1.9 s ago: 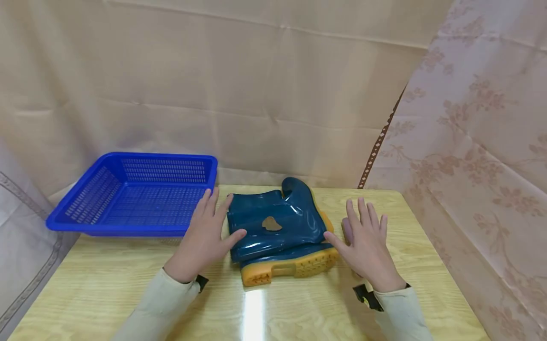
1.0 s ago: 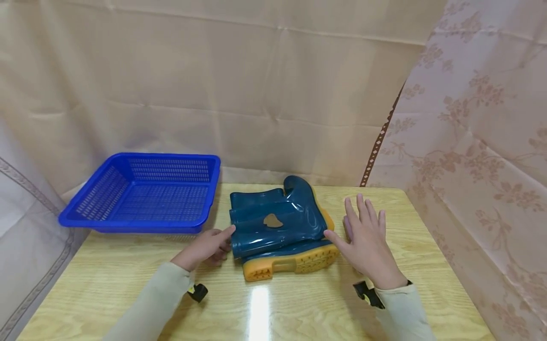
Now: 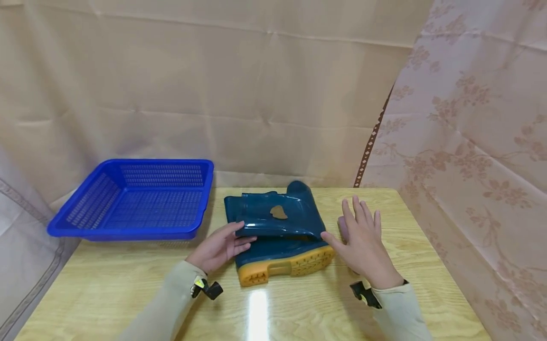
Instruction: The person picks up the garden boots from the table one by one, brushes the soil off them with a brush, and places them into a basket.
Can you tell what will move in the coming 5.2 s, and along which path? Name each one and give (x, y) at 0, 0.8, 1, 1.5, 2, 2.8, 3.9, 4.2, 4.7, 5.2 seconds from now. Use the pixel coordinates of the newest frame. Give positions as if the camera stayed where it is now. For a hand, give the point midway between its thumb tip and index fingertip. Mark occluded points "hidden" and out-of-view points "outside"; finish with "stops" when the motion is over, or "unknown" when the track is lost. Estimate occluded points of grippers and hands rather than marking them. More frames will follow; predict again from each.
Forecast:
teal rubber boot with yellow sole: (284, 213) (287, 209) (288, 208) (286, 193) (273, 187) (246, 202) (277, 199) (279, 197) (283, 197) (268, 206)
pink cleaning brush: (346, 240) (346, 240) (346, 240) (346, 240) (346, 240) (349, 243) (326, 210) (316, 200) (317, 183) (304, 194)
left hand: (245, 221) (273, 209) (273, 206) (269, 179) (248, 166) (227, 203) (265, 179) (275, 192) (275, 185) (260, 193)

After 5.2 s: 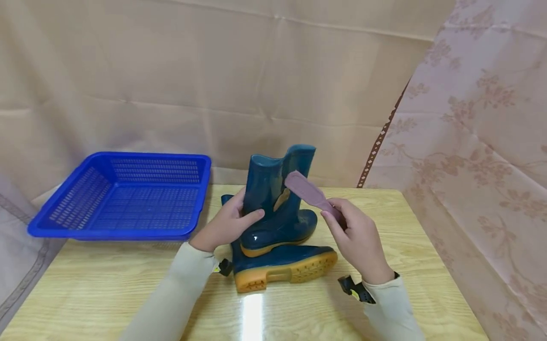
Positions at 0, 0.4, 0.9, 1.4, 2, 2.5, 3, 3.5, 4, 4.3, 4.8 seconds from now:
pink cleaning brush: (314, 196) (313, 197) (311, 199) (297, 213) (299, 217) (308, 217) (296, 223) (304, 218) (294, 227) (301, 221) (301, 221)
right hand: (326, 211) (327, 210) (322, 212) (311, 220) (312, 222) (320, 221) (310, 226) (315, 223) (309, 229) (314, 225) (315, 225)

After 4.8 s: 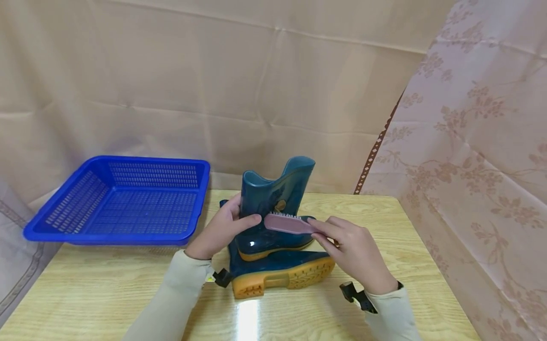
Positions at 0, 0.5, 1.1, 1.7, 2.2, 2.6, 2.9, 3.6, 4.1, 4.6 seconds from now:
pink cleaning brush: (297, 226) (299, 225) (296, 223) (303, 219) (301, 220) (298, 222) (301, 220) (304, 221) (306, 219) (311, 218)
right hand: (311, 231) (312, 230) (309, 229) (314, 226) (315, 226) (312, 227) (314, 226) (317, 226) (316, 226) (321, 224)

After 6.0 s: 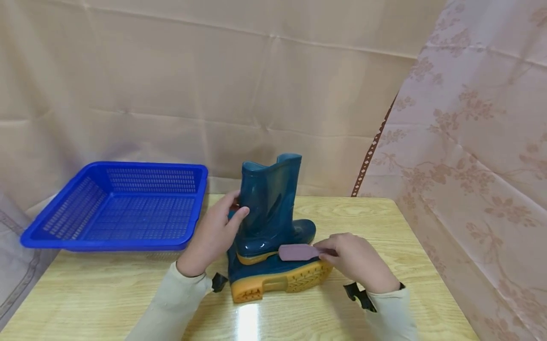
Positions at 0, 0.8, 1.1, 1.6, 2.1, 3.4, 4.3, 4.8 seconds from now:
teal rubber boot with yellow sole: (269, 213) (268, 211) (267, 211) (269, 211) (268, 210) (271, 210) (273, 210) (281, 212)
pink cleaning brush: (309, 252) (318, 247) (318, 236) (318, 247) (314, 241) (309, 222) (309, 222) (302, 217)
right hand: (316, 254) (324, 251) (326, 243) (325, 251) (324, 244) (319, 226) (320, 227) (314, 223)

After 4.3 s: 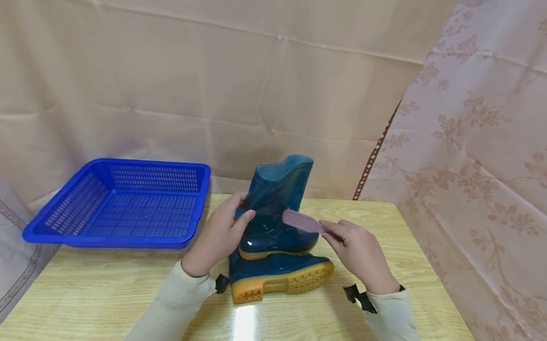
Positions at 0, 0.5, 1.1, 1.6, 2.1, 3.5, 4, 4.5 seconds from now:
teal rubber boot with yellow sole: (274, 211) (282, 213) (275, 211) (272, 210) (278, 211) (272, 209) (272, 198) (271, 216)
pink cleaning brush: (310, 224) (304, 219) (309, 220) (337, 198) (327, 220) (326, 204) (317, 201) (311, 206)
left hand: (256, 205) (259, 208) (252, 202) (247, 198) (247, 195) (269, 188) (257, 178) (258, 199)
right hand: (321, 230) (316, 226) (324, 234) (342, 219) (333, 230) (333, 218) (331, 219) (325, 221)

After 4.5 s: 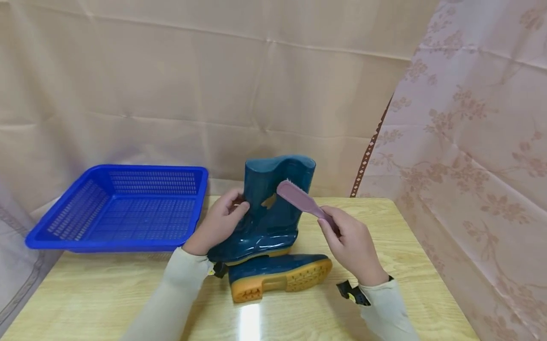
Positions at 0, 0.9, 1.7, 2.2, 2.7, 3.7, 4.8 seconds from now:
pink cleaning brush: (306, 204) (291, 208) (295, 213) (281, 215) (294, 209) stops
right hand: (319, 218) (306, 218) (305, 219) (297, 222) (304, 217) stops

